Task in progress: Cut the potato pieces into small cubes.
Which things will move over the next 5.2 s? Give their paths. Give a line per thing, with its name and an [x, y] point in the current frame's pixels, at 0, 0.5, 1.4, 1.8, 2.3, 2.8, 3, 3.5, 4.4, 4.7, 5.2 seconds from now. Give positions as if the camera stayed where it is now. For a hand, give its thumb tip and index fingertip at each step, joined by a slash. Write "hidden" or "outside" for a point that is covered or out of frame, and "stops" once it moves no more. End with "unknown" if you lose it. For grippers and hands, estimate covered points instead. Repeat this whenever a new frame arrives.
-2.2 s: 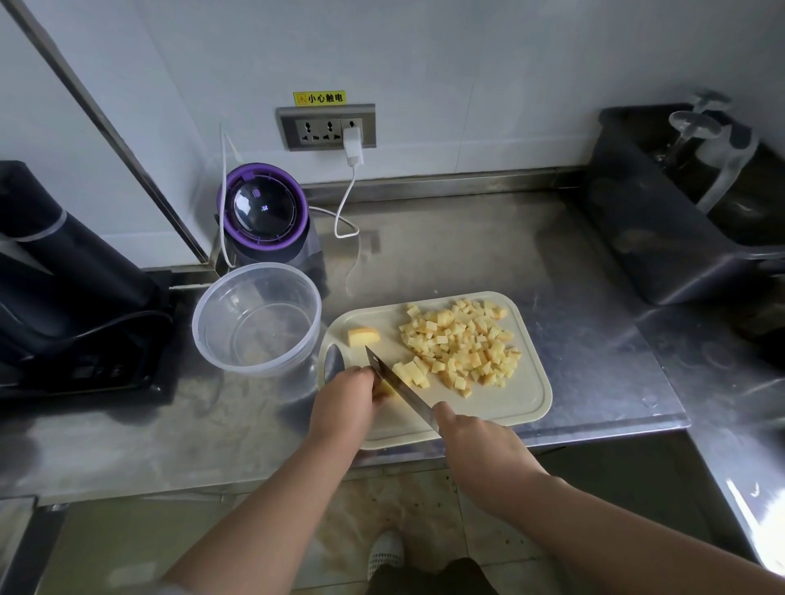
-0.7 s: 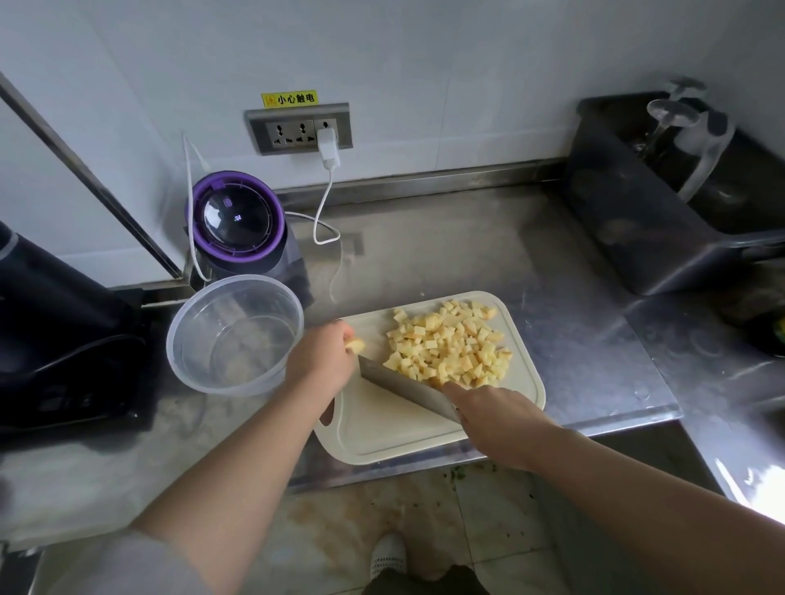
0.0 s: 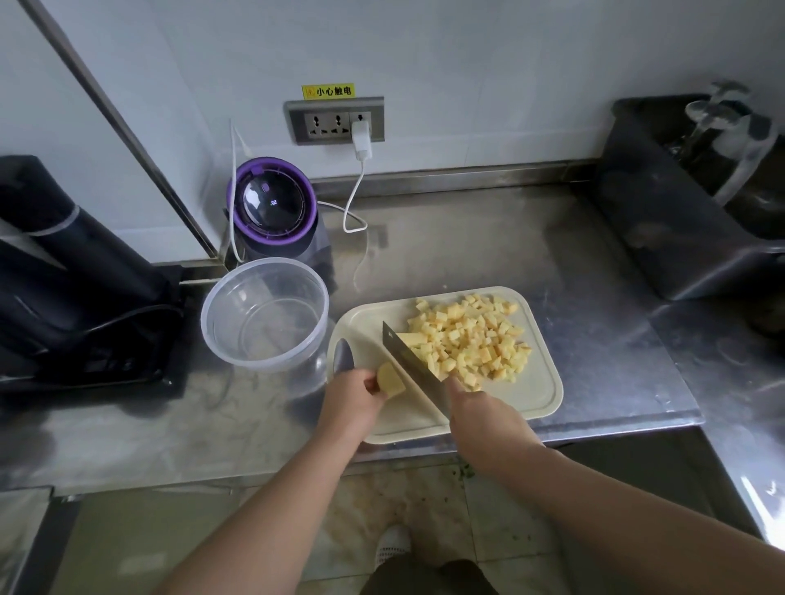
kitchen knife with black handle: [429, 385] [425, 389] [418, 389] [418, 392] [414, 391] [411, 394] [410, 393] [416, 389] [463, 365] [440, 388] [428, 397]
peeled potato chunk: [389, 380] [397, 380] [395, 381] [395, 382] [394, 381] [393, 386] [391, 387] [394, 384] [401, 388] [402, 391] [396, 392]
left hand: [384, 389]/[386, 387] [387, 381]/[394, 379] [394, 378]/[389, 374] [393, 381]/[389, 375] [386, 383]/[388, 375] [388, 382]/[385, 375] [388, 382]/[385, 375] [385, 382]/[384, 378] [395, 394]/[392, 365] [410, 395]/[385, 372] [398, 400]/[389, 367]
right hand: [463, 416]/[444, 385] [461, 424]/[441, 396] [454, 432]/[431, 391] [453, 433]/[430, 393] [445, 435]/[426, 392] [447, 437]/[425, 393] [447, 439]/[424, 392] [448, 427]/[428, 389] [485, 386]/[476, 371] [476, 417]/[455, 378] [464, 436]/[445, 406]

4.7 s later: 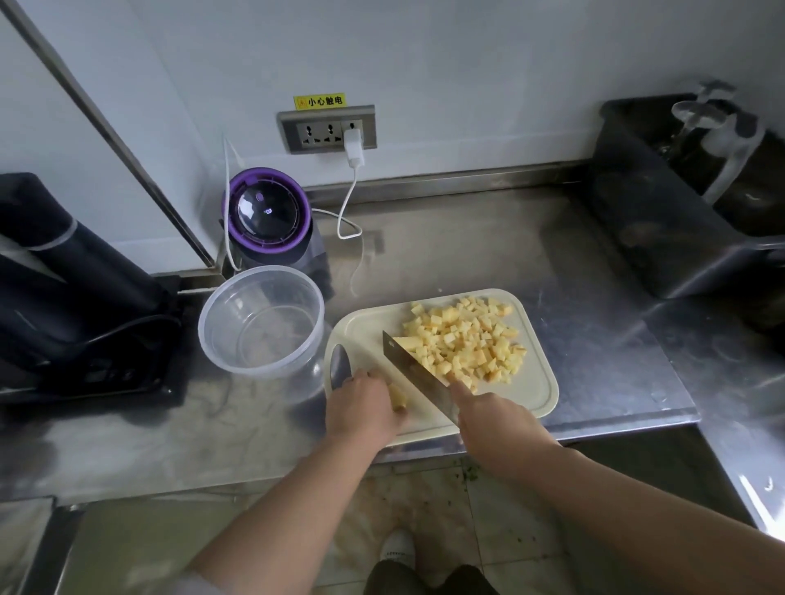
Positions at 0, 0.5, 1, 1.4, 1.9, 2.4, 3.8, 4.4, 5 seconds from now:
kitchen knife with black handle: [434, 391] [424, 400] [422, 397] [422, 392] [413, 397] [412, 400] [405, 407] [413, 404] [466, 384]
peeled potato chunk: [397, 395] [392, 396] [393, 394] [390, 396] [389, 396] [387, 396] [382, 404] [374, 410] hidden
left hand: [406, 399]/[381, 376] [394, 404]/[385, 371] [392, 392]/[382, 377] [402, 397]/[382, 374] [394, 393]/[382, 382] [395, 394]/[383, 384] [375, 396]/[378, 391] [382, 408]/[380, 391] [391, 375]/[390, 358]
right hand: [470, 419]/[449, 381] [460, 438]/[439, 409] [462, 432]/[437, 405] [466, 426]/[438, 397] [452, 439]/[428, 401] [447, 440]/[426, 402] [449, 447]/[422, 415] [448, 445]/[428, 414] [489, 390]/[476, 374]

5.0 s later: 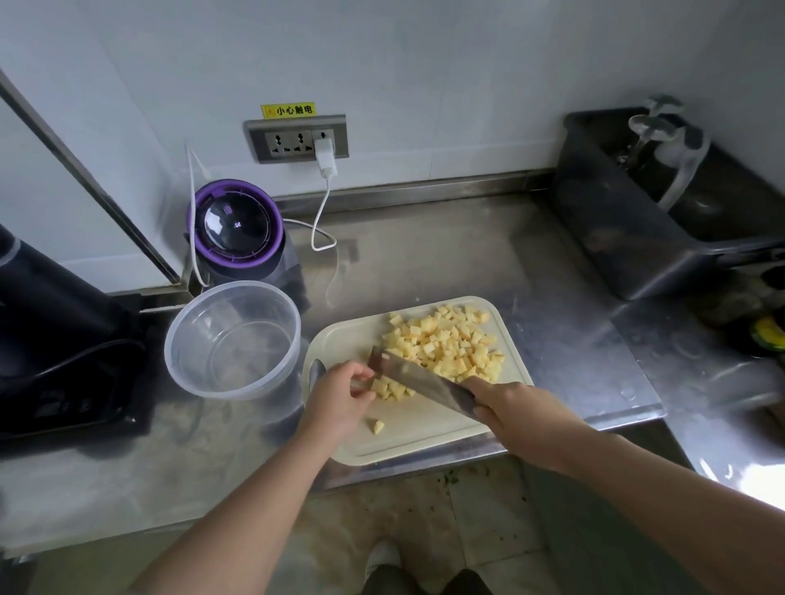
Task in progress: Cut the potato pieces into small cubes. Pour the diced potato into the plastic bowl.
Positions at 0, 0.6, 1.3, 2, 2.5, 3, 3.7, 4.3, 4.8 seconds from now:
kitchen knife with black handle: [448, 393] [448, 402] [553, 329] [557, 354] stops
cream plastic cutting board: [418, 379] [418, 379] [418, 379] [423, 378] [414, 383] [427, 390] [479, 353] [497, 295] [387, 267]
clear plastic bowl: [233, 341] [233, 341] [233, 341] [233, 341] [233, 341] [233, 341] [259, 358] [409, 362] [420, 380]
pile of diced potato: [444, 350] [434, 354] [440, 352] [439, 353] [430, 359] [445, 369] [505, 334] [529, 276] [416, 250]
left hand: [373, 389]/[372, 371] [336, 396]/[356, 389] [371, 361]/[381, 356] [321, 400]/[321, 395] [353, 399]/[355, 379] [297, 386]/[300, 352] [298, 397]/[320, 353] [465, 388]/[478, 354] [393, 322]/[389, 301]
right hand: [472, 400]/[458, 385] [479, 402]/[441, 386] [564, 372]/[561, 334] [511, 367]/[518, 378] [530, 388]/[524, 398] [529, 415]/[519, 412] [586, 387]/[576, 380] [597, 350]/[594, 332] [467, 336]/[457, 317]

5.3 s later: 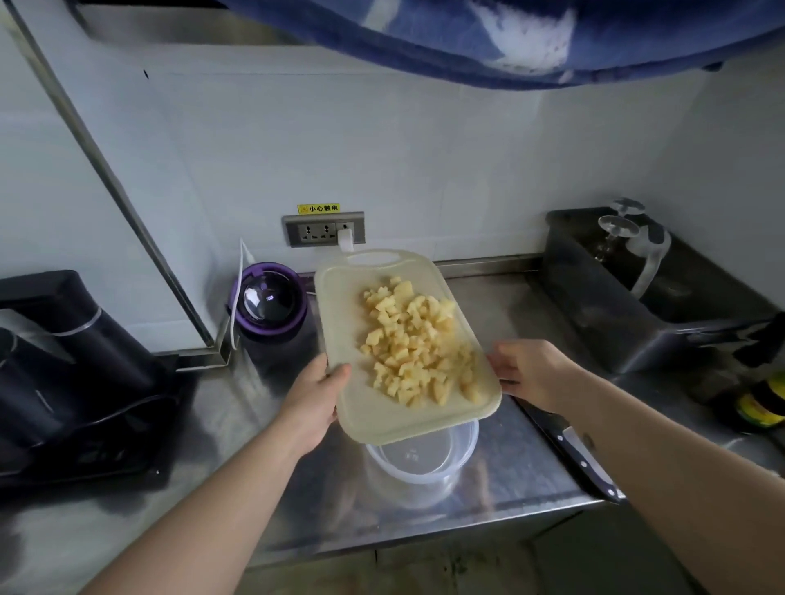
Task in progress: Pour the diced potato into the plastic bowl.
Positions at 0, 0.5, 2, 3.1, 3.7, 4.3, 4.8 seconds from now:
cream plastic cutting board: [402, 343] [406, 326] [400, 338] [395, 339] stops
pile of diced potato: [415, 342] [415, 337] [403, 352] [399, 354] [393, 358] stops
left hand: [348, 365]/[356, 355] [338, 325]/[349, 320] [331, 386]/[322, 360] [326, 386]/[319, 360] [323, 392]/[313, 366] [321, 389]/[309, 365] [323, 389]/[315, 364]
right hand: [495, 350]/[485, 351] [468, 362]/[460, 350] [459, 343]/[455, 329] [435, 290]/[431, 274] [435, 332]/[432, 332] [435, 397]/[432, 404] [429, 321]/[429, 316]

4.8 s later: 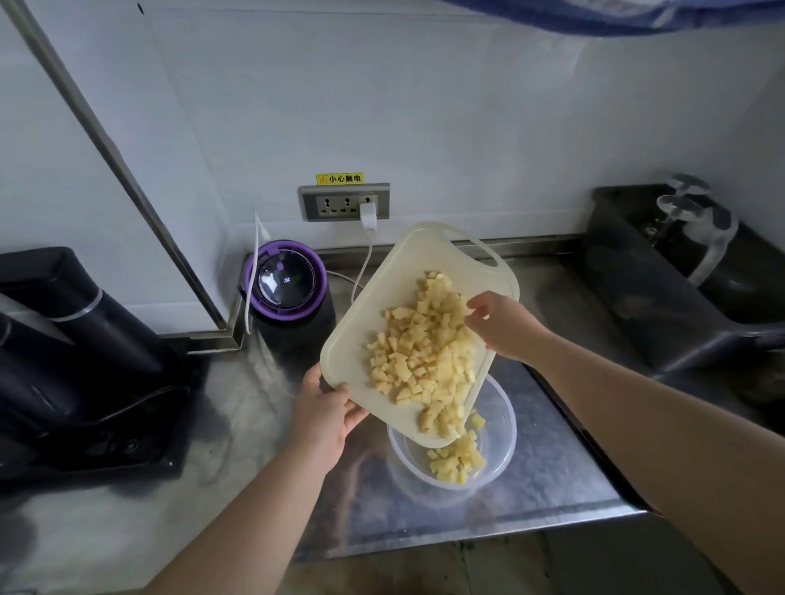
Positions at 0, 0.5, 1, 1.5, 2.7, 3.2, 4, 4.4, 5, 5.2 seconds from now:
cream plastic cutting board: [422, 334] [418, 333] [421, 328] [425, 333] [427, 330] [425, 324] [422, 315] [432, 321] [430, 315] [429, 312]
pile of diced potato: [426, 351] [416, 357] [420, 343] [416, 347] [424, 370] [411, 357] [415, 358] [415, 368] [431, 408] [436, 414]
right hand: [468, 314]/[466, 307] [456, 373]/[453, 377] [474, 359]/[460, 366] [428, 284]/[432, 275] [478, 361]/[465, 356] [434, 275]/[432, 277] [456, 346]/[444, 344] [412, 312]/[411, 303] [445, 397]/[441, 386] [459, 397]/[447, 394]

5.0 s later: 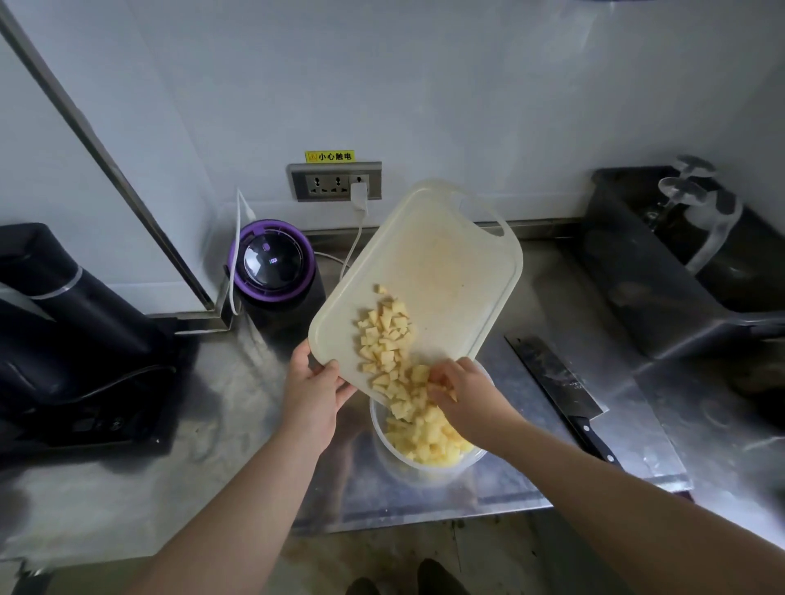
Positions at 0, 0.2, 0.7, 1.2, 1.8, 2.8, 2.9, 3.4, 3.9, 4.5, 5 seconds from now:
kitchen knife with black handle: [572, 402] [572, 402] [572, 402] [572, 402] [572, 402] [572, 402] [572, 402] [572, 402] [572, 402] [572, 402] [588, 420]
cream plastic cutting board: [417, 298] [416, 296] [425, 300] [429, 291] [436, 278] [422, 252] [433, 251] [525, 312] [559, 356] [454, 400] [451, 387]
clear plastic bowl: [432, 418] [432, 418] [432, 418] [432, 418] [432, 418] [432, 418] [432, 418] [433, 411] [340, 404] [291, 427] [291, 427]
pile of diced potato: [407, 393] [412, 398] [422, 416] [431, 436] [431, 436] [431, 436] [431, 436] [434, 426] [350, 420] [316, 453] [316, 453]
left hand: [338, 361]/[328, 330] [339, 359]/[330, 330] [347, 360]/[338, 327] [350, 363]/[340, 331] [341, 346]/[335, 311] [336, 339]/[322, 304] [352, 343]/[340, 306] [380, 390]/[355, 372] [293, 435]/[309, 435] [301, 424]/[294, 388] [411, 461]/[416, 420]
right hand: [430, 381]/[427, 371] [443, 382]/[432, 378] [355, 329]/[363, 303] [400, 416]/[384, 383] [426, 316]/[420, 307] [475, 363]/[479, 359] [478, 349]/[483, 343] [561, 361]/[561, 352] [543, 414]/[554, 389] [421, 474]/[424, 482] [604, 461]/[599, 426]

